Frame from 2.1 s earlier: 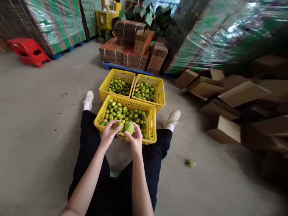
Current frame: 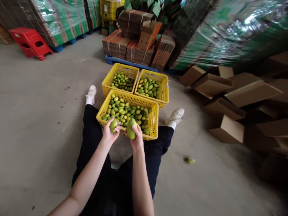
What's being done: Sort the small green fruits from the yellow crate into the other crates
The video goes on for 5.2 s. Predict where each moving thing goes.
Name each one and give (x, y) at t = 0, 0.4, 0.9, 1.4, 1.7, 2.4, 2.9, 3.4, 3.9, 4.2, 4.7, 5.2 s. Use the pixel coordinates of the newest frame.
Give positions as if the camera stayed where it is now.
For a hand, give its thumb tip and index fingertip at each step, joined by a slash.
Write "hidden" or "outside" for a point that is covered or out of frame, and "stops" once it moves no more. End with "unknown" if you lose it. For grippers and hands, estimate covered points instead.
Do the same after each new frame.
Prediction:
small green mango: (114, 125) (118, 124) (117, 124) (114, 125) (116, 127) (121, 124) (121, 123) (120, 129) (122, 124) (121, 125) (114, 131) (116, 123)
left hand: (114, 118)/(117, 121) (115, 113)/(121, 115) (118, 116)/(120, 118) (116, 118)/(117, 120) (116, 119)/(121, 122) (125, 129)/(123, 118) (125, 126)/(122, 119) (120, 122)/(125, 128) (125, 129)/(122, 120) (123, 130)/(118, 122) (117, 121)/(116, 123) (116, 116)/(118, 117)
right hand: (132, 125)/(132, 124) (135, 124)/(131, 123) (139, 124)/(130, 124) (131, 126)/(128, 125) (132, 126)/(126, 127) (130, 131)/(136, 123) (129, 132)/(136, 124) (136, 125)/(128, 128) (127, 132)/(134, 124) (131, 133)/(139, 123) (136, 127)/(131, 128) (136, 122)/(128, 123)

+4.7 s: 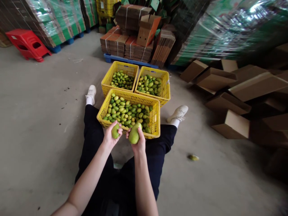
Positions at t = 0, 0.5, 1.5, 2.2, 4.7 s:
small green mango: (115, 131) (117, 123) (120, 119) hidden hidden
large light green mango: (135, 133) (132, 129) (130, 120) (132, 120) hidden
left hand: (118, 121)/(117, 123) (116, 115)/(119, 116) (120, 116)/(122, 113) unknown
right hand: (138, 127)/(132, 128) (137, 121)/(129, 122) (133, 117)/(128, 118) (131, 119)/(133, 118) unknown

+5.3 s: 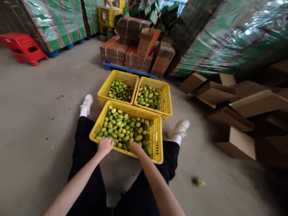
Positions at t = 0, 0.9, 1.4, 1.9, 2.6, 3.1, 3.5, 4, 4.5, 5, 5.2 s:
medium green mango: hidden hidden hidden hidden (123, 159) (120, 162) (115, 163) (120, 163) (119, 169) (120, 160) (116, 162)
small yellow mango: hidden hidden hidden hidden (137, 164) (131, 164) (138, 163) (132, 167) (132, 169) (132, 163) (131, 160)
left hand: (113, 139)/(113, 144) (114, 140)/(113, 143) (122, 126)/(122, 124) unknown
right hand: (127, 141)/(128, 140) (131, 135)/(132, 133) (136, 144)/(137, 145) (136, 144)/(136, 146) (135, 166)/(137, 159) (129, 170)/(130, 159) (144, 163)/(136, 162) (127, 175)/(138, 165) (137, 168)/(132, 169) (134, 168)/(134, 153) (136, 162)/(131, 150)

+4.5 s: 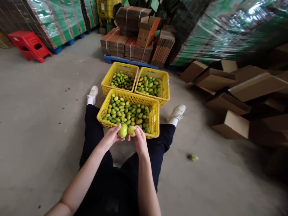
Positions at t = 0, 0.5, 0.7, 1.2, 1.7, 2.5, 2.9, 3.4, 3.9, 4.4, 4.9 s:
medium green mango: (123, 130) (123, 124) (120, 125) (117, 126) (123, 125) (132, 120) (133, 124) (130, 128) (131, 127) (132, 131) (133, 132)
small yellow mango: (132, 130) (132, 126) (132, 125) hidden hidden (124, 118) (124, 122) (121, 126) (122, 123) (119, 126) (120, 128)
left hand: (121, 125)/(127, 131) (121, 125)/(122, 119) (117, 120)/(124, 121) (114, 119)/(122, 118) (120, 123)/(124, 122) (127, 123)/(125, 115) (127, 126)/(125, 117) (120, 120)/(125, 130) (122, 127)/(120, 120) (120, 122)/(121, 123) (119, 122)/(121, 124)
right hand: (135, 128)/(132, 132) (134, 128)/(133, 120) (135, 126)/(132, 119) (123, 126)/(119, 119) (123, 126)/(121, 121) (129, 123)/(132, 115) (129, 127)/(133, 119) (133, 126)/(131, 124) (131, 131)/(135, 122) (135, 127)/(134, 128) (141, 125)/(133, 127)

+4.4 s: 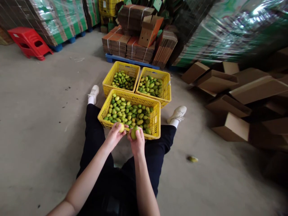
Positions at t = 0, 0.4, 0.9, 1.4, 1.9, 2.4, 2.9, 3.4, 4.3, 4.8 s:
medium green mango: (135, 133) (135, 134) (134, 135) (134, 132) (132, 130) (134, 129) (134, 129) (134, 128) (136, 143) (136, 147)
small yellow mango: (121, 127) (122, 129) (121, 129) (121, 129) (121, 125) (124, 124) (122, 125) (119, 125) (121, 153) (124, 66)
left hand: (123, 123)/(123, 124) (121, 123)/(123, 125) (122, 123)/(125, 128) (120, 123)/(123, 125) (125, 125)/(123, 124) (122, 123)/(123, 122) (119, 122)/(125, 123) (116, 123)/(122, 122) (123, 147)/(124, 150) (117, 83)/(118, 87)
right hand: (137, 129)/(136, 129) (144, 127)/(135, 128) (140, 126)/(134, 130) (140, 125)/(134, 126) (137, 124)/(133, 127) (140, 122)/(133, 122) (136, 124)/(134, 126) (136, 127)/(134, 125) (136, 138)/(134, 137) (136, 142)/(135, 141)

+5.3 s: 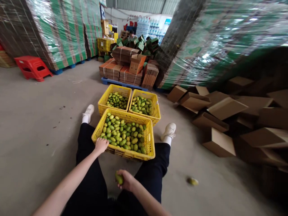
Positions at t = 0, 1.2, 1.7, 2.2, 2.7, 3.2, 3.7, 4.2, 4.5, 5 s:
dark green mango: hidden hidden hidden hidden hidden (119, 136) (121, 142) (117, 143) (118, 145) (119, 145)
pale yellow-green mango: hidden hidden hidden hidden hidden (126, 135) (133, 143) (126, 144) (127, 144) (131, 144)
left hand: (108, 141)/(107, 144) (107, 144)/(108, 145) (108, 143)/(108, 145) (108, 142)/(108, 145) (108, 144)/(109, 145) (122, 139)/(120, 135) (124, 148)/(121, 137) (121, 146)/(119, 137) (120, 146)/(122, 140) (122, 146)/(121, 140)

